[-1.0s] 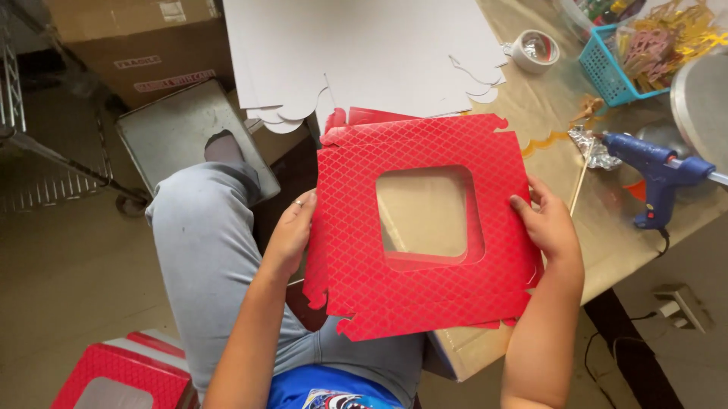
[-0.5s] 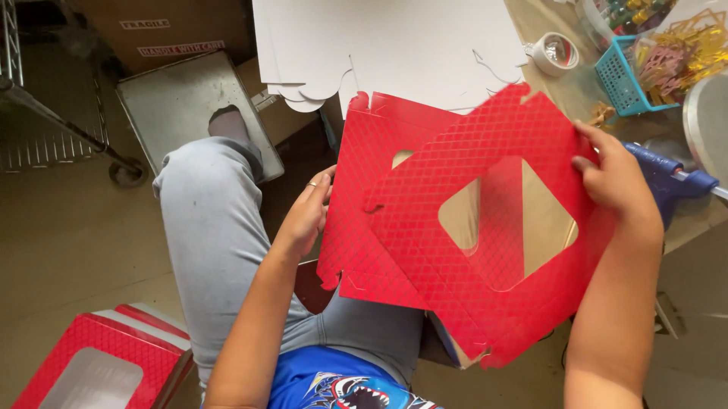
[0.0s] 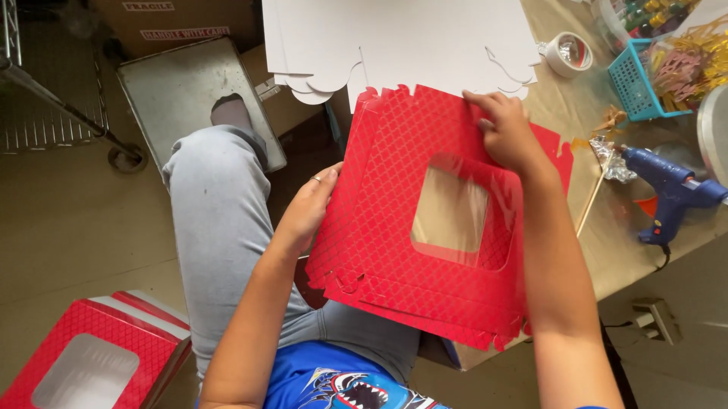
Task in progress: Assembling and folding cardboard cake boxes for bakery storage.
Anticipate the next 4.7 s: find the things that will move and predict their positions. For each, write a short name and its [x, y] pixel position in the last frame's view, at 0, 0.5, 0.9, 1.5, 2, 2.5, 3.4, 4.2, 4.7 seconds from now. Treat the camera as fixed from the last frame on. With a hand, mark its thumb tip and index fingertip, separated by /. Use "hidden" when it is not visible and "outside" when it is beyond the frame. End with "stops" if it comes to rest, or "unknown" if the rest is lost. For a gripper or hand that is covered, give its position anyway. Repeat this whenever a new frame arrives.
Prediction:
stack of red windowed cake box blanks: [438, 216] [428, 211] [435, 210] [486, 84] [481, 82] [486, 80] [503, 107] [431, 151] [439, 152]
left hand: [333, 173]/[351, 165] [342, 185]/[347, 165] [355, 187]/[360, 171] [331, 187]/[313, 133] [342, 149]/[331, 110] [332, 153]/[309, 101] [327, 167]/[313, 132] [325, 156]/[344, 136] [359, 161]/[376, 137]
right hand: [484, 129]/[464, 99] [465, 139]/[467, 108] [436, 131]/[446, 108] [605, 150]/[605, 123] [585, 145]/[610, 122] [604, 144]/[606, 114] [599, 155]/[623, 130] [520, 138]/[533, 129] [505, 141]/[512, 138]

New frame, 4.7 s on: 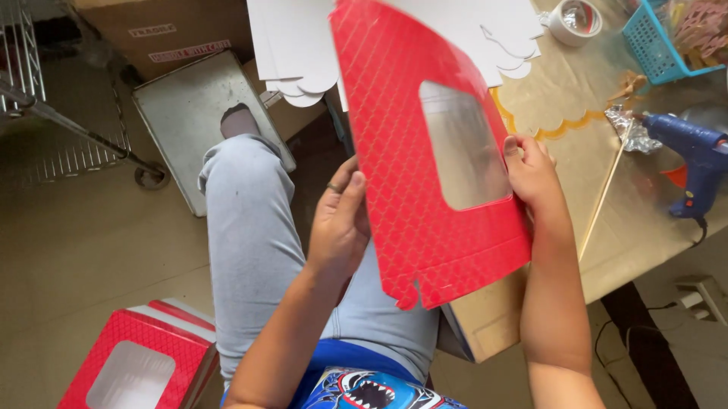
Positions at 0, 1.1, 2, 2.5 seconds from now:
stack of red windowed cake box blanks: [438, 159] [506, 151] [510, 154] [468, 161]
left hand: [357, 176]/[372, 152] [538, 184]/[498, 138] [529, 193]/[495, 140] [451, 177]/[431, 141]
right hand: [505, 141]/[513, 138] [514, 174]/[511, 150] [496, 154]/[504, 129] [491, 153]/[500, 126]

